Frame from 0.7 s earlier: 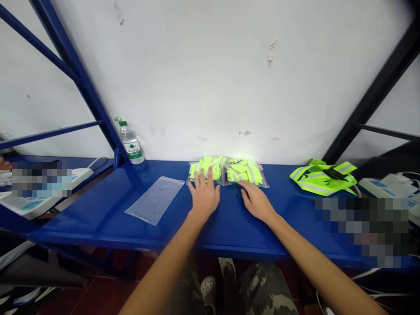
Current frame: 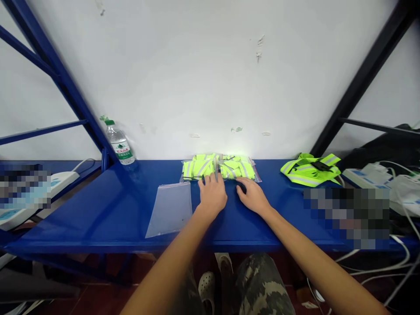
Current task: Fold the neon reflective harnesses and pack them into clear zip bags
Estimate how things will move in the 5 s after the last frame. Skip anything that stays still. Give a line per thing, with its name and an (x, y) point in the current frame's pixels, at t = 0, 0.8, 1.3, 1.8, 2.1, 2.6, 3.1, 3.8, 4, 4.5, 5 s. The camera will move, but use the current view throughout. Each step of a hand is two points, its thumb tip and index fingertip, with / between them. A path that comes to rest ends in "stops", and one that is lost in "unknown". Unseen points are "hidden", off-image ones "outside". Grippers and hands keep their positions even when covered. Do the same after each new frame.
neon reflective harness with black buckles: (312, 170) (312, 164) (300, 163) (254, 166) (249, 168) (243, 160) (249, 168) (256, 143) (255, 148) (240, 168) (241, 183)
left hand: (222, 187)/(219, 176) (248, 179)/(246, 182) (261, 186)/(255, 168) unknown
right hand: (239, 186)/(235, 180) (275, 170)/(282, 164) (274, 164)/(266, 161) (251, 181)/(252, 160) (256, 186)/(251, 166) (270, 158)/(267, 150) (243, 156)/(252, 132) (295, 124)/(297, 104) (299, 124)/(294, 121) (272, 168)/(262, 165) (274, 192)/(275, 181)

